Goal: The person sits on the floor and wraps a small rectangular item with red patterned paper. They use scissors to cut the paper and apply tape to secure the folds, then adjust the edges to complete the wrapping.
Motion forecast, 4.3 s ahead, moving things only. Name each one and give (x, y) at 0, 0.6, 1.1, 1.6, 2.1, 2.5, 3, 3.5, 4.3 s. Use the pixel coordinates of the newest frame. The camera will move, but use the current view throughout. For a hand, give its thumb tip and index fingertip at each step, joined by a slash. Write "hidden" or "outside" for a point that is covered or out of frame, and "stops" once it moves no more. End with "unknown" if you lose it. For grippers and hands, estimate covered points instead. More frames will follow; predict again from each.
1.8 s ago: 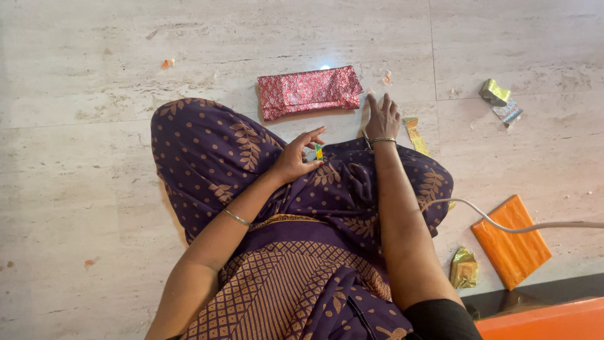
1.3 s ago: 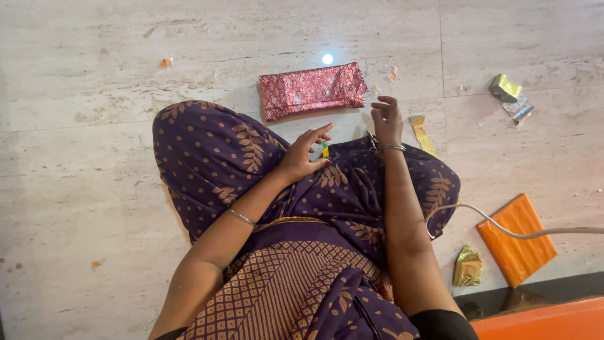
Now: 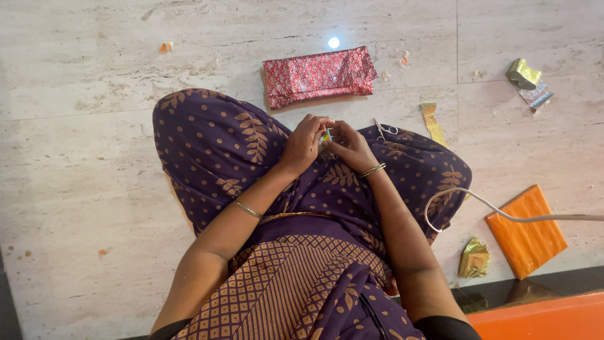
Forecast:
red patterned paper-wrapped package: (319, 76) (319, 76) (319, 76) (318, 79) (321, 87) stops
small tape roll with yellow-green core: (326, 139) (321, 139) (337, 127) (361, 110) (362, 107) (357, 102) (353, 103) (350, 104) hidden
left hand: (323, 130)/(330, 121) (316, 121)/(321, 113) (333, 117)/(333, 101) (333, 107)/(324, 63) (325, 102)/(330, 86) (330, 109)/(332, 103) (330, 107)/(331, 105) (333, 105)/(341, 92) (329, 108)/(338, 100)
right hand: (326, 144)/(327, 129) (324, 147)/(323, 129) (338, 132)/(343, 123) (362, 113)/(367, 105) (363, 109)/(369, 102) (357, 103)/(365, 98) (351, 104)/(358, 95) (349, 105)/(356, 96) (348, 111)/(347, 104)

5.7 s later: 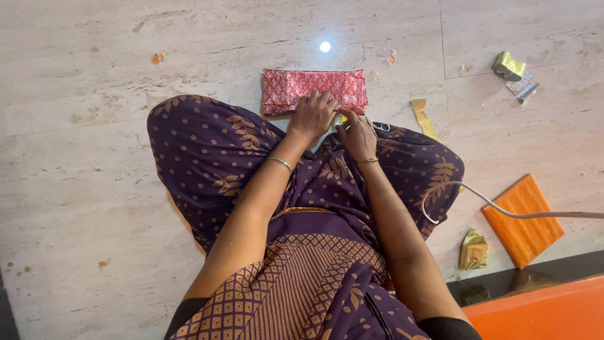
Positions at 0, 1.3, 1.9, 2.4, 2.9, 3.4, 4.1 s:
red patterned paper-wrapped package: (314, 93) (297, 84) (296, 77) (296, 73) (297, 74) (300, 74) (308, 79)
small tape roll with yellow-green core: (342, 119) (332, 99) (330, 90) (328, 84) (329, 84) (330, 85) (340, 88)
small metal scissors: (375, 127) (369, 124) (366, 119) (364, 113) (359, 114) (347, 106) (339, 108)
left hand: (336, 111)/(333, 102) (320, 94)/(320, 88) (320, 88)/(319, 80) (319, 82)/(322, 75) (315, 85)/(323, 75) (312, 87)/(325, 75) (324, 96)/(333, 81)
right hand: (338, 127)/(342, 112) (377, 123)/(382, 117) (362, 127)/(374, 119) (358, 121)/(371, 114) (360, 121)/(367, 115) (336, 114)/(349, 110) (329, 115)/(339, 113)

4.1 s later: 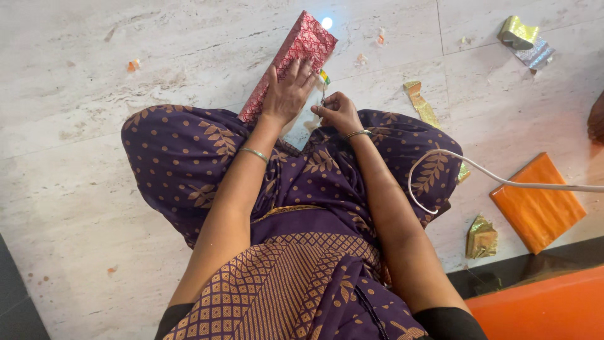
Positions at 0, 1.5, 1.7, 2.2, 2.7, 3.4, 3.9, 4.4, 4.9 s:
red patterned paper-wrapped package: (288, 72) (286, 76) (286, 66) (291, 57) (297, 57) (302, 58) (301, 58) (291, 70) (305, 83)
small tape roll with yellow-green core: (323, 78) (319, 87) (322, 77) (328, 73) (334, 78) (342, 77) (342, 76) (360, 76) (347, 73)
small metal scissors: (323, 100) (337, 89) (325, 104) (329, 96) (336, 91) (340, 88) (341, 92) (356, 91) (364, 97)
left hand: (307, 89)/(314, 72) (302, 101)/(314, 79) (301, 93)/(314, 74) (307, 86)/(321, 70) (312, 87)/(326, 70) (317, 88)/(333, 71) (312, 86)/(331, 70) (306, 90)/(318, 67) (316, 94)/(327, 62)
right hand: (314, 108)/(326, 105) (325, 93)/(335, 96) (321, 103)/(321, 110) (336, 94)/(321, 103) (346, 87)/(326, 96) (353, 85)/(332, 94) (351, 87)/(335, 95) (342, 98)/(360, 89) (364, 103)/(374, 97)

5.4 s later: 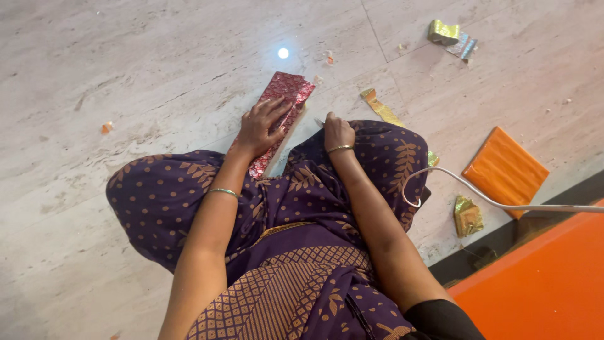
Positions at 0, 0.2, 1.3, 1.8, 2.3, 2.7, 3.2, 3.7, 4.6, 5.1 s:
red patterned paper-wrapped package: (272, 125) (267, 127) (253, 120) (255, 119) (259, 112) (259, 114) (259, 114) (259, 115) stops
small tape roll with yellow-green core: hidden hidden (317, 106) (358, 102) stops
small metal scissors: (322, 125) hidden hidden hidden (335, 133) stops
left hand: (284, 133)/(289, 105) (285, 138)/(292, 113) (272, 138)/(282, 117) (274, 137)/(286, 120) (279, 132)/(287, 121) (284, 140)/(285, 121) (264, 145)/(275, 129) (280, 133)/(282, 123) (281, 126)/(281, 129) (281, 126)/(281, 127)
right hand: (332, 123)/(332, 124) (326, 126)/(327, 117) (311, 114)/(324, 78) (295, 123)/(291, 113) (294, 126)/(291, 119) (294, 124)/(290, 120) (294, 123)/(289, 120) (289, 125)/(291, 121) (291, 128)/(293, 127) (291, 129)/(292, 130)

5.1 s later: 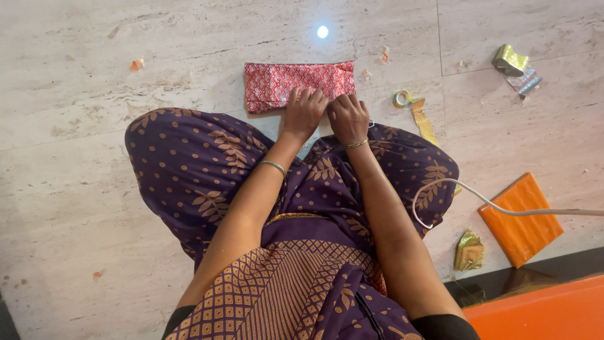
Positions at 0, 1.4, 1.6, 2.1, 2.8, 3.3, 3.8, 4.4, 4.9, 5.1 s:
red patterned paper-wrapped package: (299, 87) (309, 87) stops
left hand: (321, 102)/(321, 103) (293, 115)/(287, 67) (298, 117)/(291, 72) (296, 105)/(293, 109) (299, 111)/(295, 113) (298, 114)/(293, 118) (305, 122)/(297, 111) (300, 128)/(296, 110) (296, 115)/(295, 112) (297, 111)/(297, 108)
right hand: (331, 108)/(333, 109) (322, 116)/(323, 113) (326, 113)/(330, 105) (327, 107)/(325, 103) (330, 106)/(326, 104) (330, 106)/(327, 104) (329, 106)/(327, 104) (313, 118)/(303, 107) stops

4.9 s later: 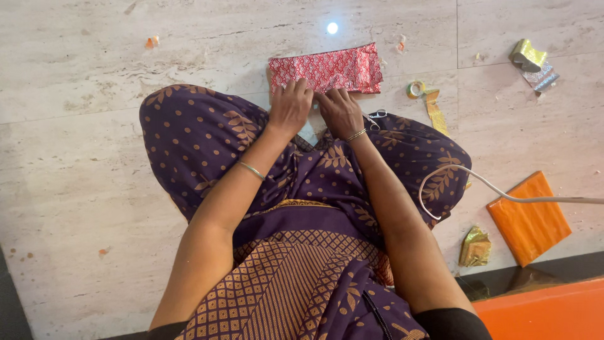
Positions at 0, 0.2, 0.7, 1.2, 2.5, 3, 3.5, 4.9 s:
small tape roll with yellow-green core: (416, 89) (416, 89) (416, 89) (416, 89) (348, 115) (338, 114) (335, 102) hidden
left hand: (307, 101)/(306, 97) (308, 97)/(308, 93) (312, 103)/(319, 99) (326, 106)/(323, 102) (337, 114)/(338, 102) (333, 113)/(330, 109) (321, 94)/(319, 91) (322, 101)/(318, 97)
right hand: (322, 104)/(316, 94) (322, 105)/(316, 95) (336, 102)/(329, 92) (372, 91)/(386, 73) (341, 124)/(366, 88) (341, 123)/(347, 101) (336, 106)/(335, 89) (329, 101)/(327, 94)

